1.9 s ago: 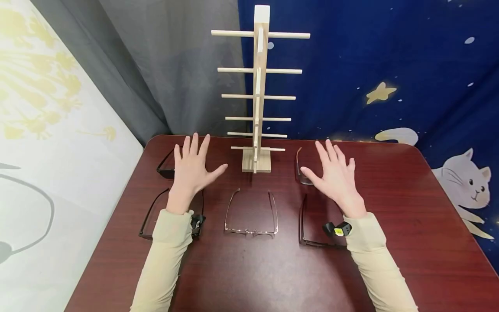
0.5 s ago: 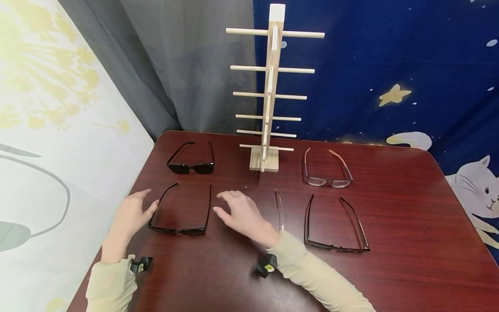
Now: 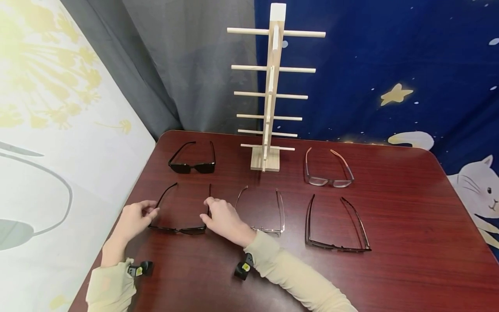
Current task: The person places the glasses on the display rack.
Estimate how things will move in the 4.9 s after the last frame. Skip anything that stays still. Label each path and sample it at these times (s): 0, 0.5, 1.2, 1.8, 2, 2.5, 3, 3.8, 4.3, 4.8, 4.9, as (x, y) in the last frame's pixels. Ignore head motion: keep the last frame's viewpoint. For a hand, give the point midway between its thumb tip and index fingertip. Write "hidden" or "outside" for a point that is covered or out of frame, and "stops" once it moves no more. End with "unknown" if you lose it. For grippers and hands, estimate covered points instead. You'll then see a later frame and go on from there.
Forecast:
black sunglasses with rounded lenses: (178, 230) (178, 230) (182, 226) (203, 216) (211, 214) (235, 205) (254, 191) (263, 167) stops
left hand: (151, 207) (150, 209) (152, 204) (174, 195) (184, 191) (206, 181) (223, 168) (235, 150) stops
right hand: (198, 210) (199, 213) (205, 205) (227, 193) (235, 191) (260, 184) (279, 174) (285, 154) stops

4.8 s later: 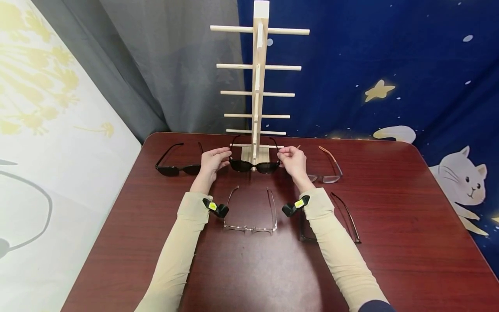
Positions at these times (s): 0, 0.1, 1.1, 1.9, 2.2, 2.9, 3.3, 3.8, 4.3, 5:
black sunglasses with rectangular lenses: (181, 169) (181, 169) (181, 169) (181, 169) (181, 169) (180, 168) (180, 168) (173, 170) (168, 177) (193, 183)
left hand: (225, 150) (225, 150) (201, 157) (159, 169) (148, 171) (150, 160) (150, 162) (143, 162) (135, 166) (158, 166)
right hand: (274, 153) (274, 153) (272, 158) (227, 177) (212, 176) (200, 159) (199, 160) (194, 160) (192, 163) (220, 167)

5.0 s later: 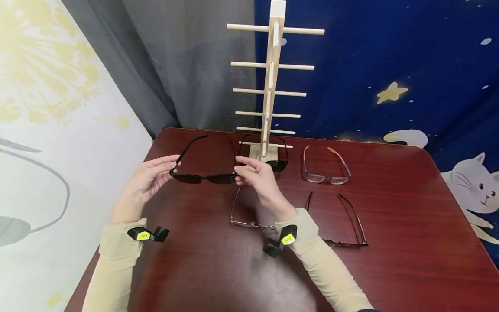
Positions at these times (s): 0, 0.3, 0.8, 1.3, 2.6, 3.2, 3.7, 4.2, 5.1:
black sunglasses with rectangular lenses: (204, 178) (220, 178) (243, 176) (261, 163) (264, 152) stops
left hand: (170, 161) (187, 160) (212, 155) (230, 145) (235, 136) (230, 138) (225, 156) (224, 179) (228, 200)
right hand: (230, 164) (247, 166) (272, 165) (288, 153) (289, 143) (291, 147) (288, 172) (282, 195) (278, 205)

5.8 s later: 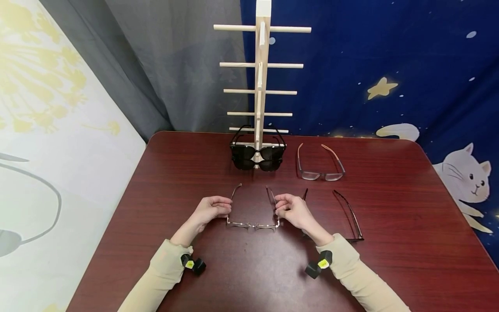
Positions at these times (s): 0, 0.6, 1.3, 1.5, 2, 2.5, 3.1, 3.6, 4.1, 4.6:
thin metal-framed clear glasses: (253, 225) (251, 225) (253, 215) (254, 211) (254, 198) (255, 172) (254, 140) (258, 133) stops
left hand: (226, 207) (225, 205) (223, 195) (222, 191) (222, 175) (220, 148) (221, 119) (225, 116) (226, 119) (227, 120)
right hand: (272, 206) (272, 205) (276, 193) (278, 189) (280, 174) (281, 150) (282, 120) stops

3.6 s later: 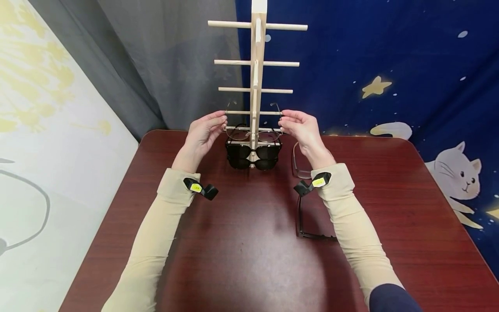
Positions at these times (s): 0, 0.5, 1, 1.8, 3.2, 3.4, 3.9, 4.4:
left hand: (220, 114) (221, 118) (222, 119) (213, 124) (237, 176) (248, 184) (276, 206) (293, 213)
right hand: (277, 117) (278, 119) (278, 120) (286, 127) (315, 170) (322, 178) (342, 200) (351, 212)

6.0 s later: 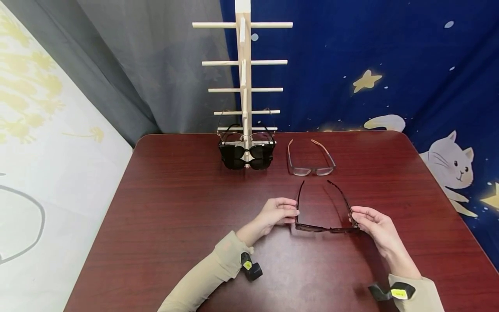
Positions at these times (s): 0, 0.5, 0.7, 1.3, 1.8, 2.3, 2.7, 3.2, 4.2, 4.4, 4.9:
brown tortoiseshell sunglasses: (327, 230) (326, 220) (326, 215) (328, 197) (318, 179) (291, 159) (263, 140) (246, 120) (244, 110) stops
left hand: (295, 209) (291, 199) (290, 193) (287, 173) (272, 156) (242, 137) (215, 122) (201, 103) (205, 95) stops
right hand: (349, 213) (352, 203) (352, 198) (355, 176) (344, 155) (318, 132) (292, 115) (274, 100) (271, 96) stops

